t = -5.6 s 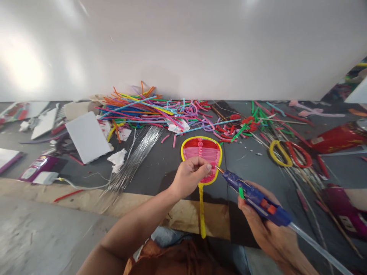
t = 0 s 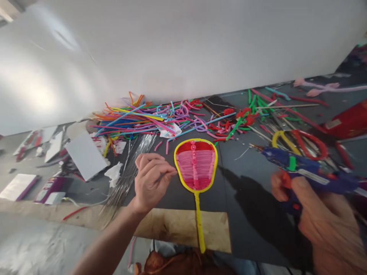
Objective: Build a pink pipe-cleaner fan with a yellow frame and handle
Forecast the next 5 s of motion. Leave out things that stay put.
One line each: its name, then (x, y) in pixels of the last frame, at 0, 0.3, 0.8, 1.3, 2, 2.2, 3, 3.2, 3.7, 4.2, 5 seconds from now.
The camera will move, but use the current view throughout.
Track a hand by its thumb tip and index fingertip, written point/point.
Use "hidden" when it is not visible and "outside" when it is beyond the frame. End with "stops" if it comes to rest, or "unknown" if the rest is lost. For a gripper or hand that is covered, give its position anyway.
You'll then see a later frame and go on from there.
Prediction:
blue hot glue gun: (307, 171) (266, 178) (252, 184) stops
small pink pipe-cleaner coil: hidden hidden hidden hidden hidden hidden hidden (185, 174) (193, 161) (194, 161) hidden
left hand: (174, 169)/(173, 173) (157, 174)/(155, 180) (171, 169)/(174, 167) (186, 139)/(191, 132) (228, 125)/(230, 123) (230, 124)/(231, 127) (191, 170)/(194, 171) (186, 174)/(191, 178) (179, 182)/(185, 183) (181, 184)/(186, 183) (190, 195)/(191, 184)
right hand: (287, 176)/(279, 185) (269, 184)/(263, 163) (257, 150)/(250, 143) (218, 124)/(217, 128) (235, 125)/(234, 119) (238, 127)/(240, 118) (205, 163)/(198, 160) (190, 174)/(187, 175) (194, 161)/(195, 162) (198, 163)/(193, 162) (204, 164)/(193, 161)

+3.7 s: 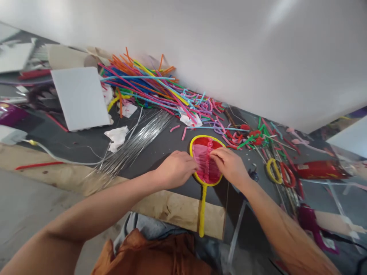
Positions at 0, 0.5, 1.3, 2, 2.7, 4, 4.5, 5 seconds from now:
pink pipe-cleaner fan with yellow frame and handle: (206, 163) (206, 163) (206, 163) (206, 163) (206, 163) (216, 158) (209, 143) (202, 137)
left hand: (195, 169)/(197, 172) (194, 172)/(195, 172) (198, 184)/(201, 174) (205, 178)/(210, 164) (206, 174)/(212, 162) (199, 210)/(196, 193) (194, 206)/(190, 189) (187, 196)/(185, 181)
right hand: (212, 155)/(209, 157) (214, 158)/(207, 156) (220, 161)/(209, 155) (251, 169)/(243, 159) (280, 176)/(273, 168) (267, 156)/(261, 148) (291, 125)/(264, 119) (312, 147)/(290, 149)

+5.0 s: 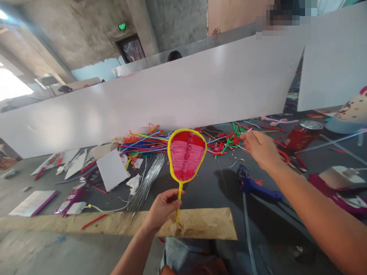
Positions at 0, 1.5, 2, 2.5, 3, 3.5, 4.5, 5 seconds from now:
pink pipe-cleaner fan with yellow frame and handle: (186, 158) (201, 170) stops
left hand: (185, 202)/(185, 194) (182, 156)/(181, 162) (197, 141)/(203, 140) (207, 136)/(207, 137) (210, 138)/(211, 140) (227, 148)/(222, 142) (249, 124)/(250, 127) (247, 140)/(247, 143)
right hand: (245, 131)/(241, 138) (261, 174)/(256, 166) (251, 148)/(246, 146) (251, 148)/(246, 147) (249, 149)/(244, 147) (294, 137)/(295, 135) (288, 136)/(282, 135) (285, 136)/(279, 135)

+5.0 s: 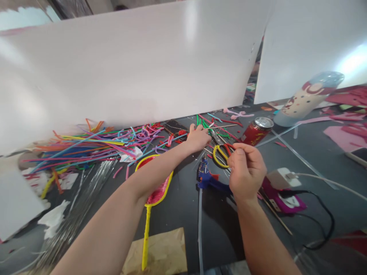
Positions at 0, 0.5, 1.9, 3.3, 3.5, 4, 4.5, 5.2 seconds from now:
short dark pink pipe-cleaner piece: hidden hidden (157, 219) (147, 207) (147, 214) (145, 204) (146, 211) (144, 203)
left hand: (206, 142)/(207, 145) (207, 139)/(208, 142) (155, 221)/(153, 227) (145, 206)/(147, 210) (146, 219)/(146, 223) (144, 203)/(144, 210) (146, 213)/(146, 217) (141, 200)/(146, 204)
right hand: (238, 149)/(233, 146) (229, 151)/(223, 147) (160, 219)/(160, 220) (156, 201)/(151, 206) (154, 204)/(147, 210) (151, 204)/(144, 207) (150, 206)/(147, 210) (150, 202)/(143, 204)

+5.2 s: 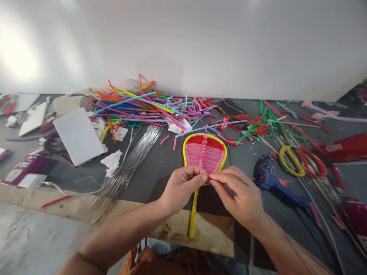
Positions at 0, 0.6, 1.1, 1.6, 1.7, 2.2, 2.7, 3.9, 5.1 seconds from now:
short dark pink pipe-cleaner piece: (208, 178) (209, 186) (208, 178) (209, 182) (209, 181) (209, 180) (208, 182) (206, 179) (203, 175)
left hand: (210, 174)/(208, 179) (213, 185)/(208, 189) (210, 176)/(210, 182) (213, 182)/(207, 187) (212, 179)/(208, 185) (212, 180)/(210, 184) (213, 184)/(208, 188) (209, 177)/(206, 181) (207, 177)/(207, 178)
right hand: (215, 179)/(208, 179) (216, 183)/(211, 184) (214, 180)/(211, 179) (215, 181)/(211, 180) (215, 181)/(211, 180) (216, 179)/(211, 181) (215, 180)/(209, 181) (213, 182)/(206, 182) (213, 184)/(201, 174)

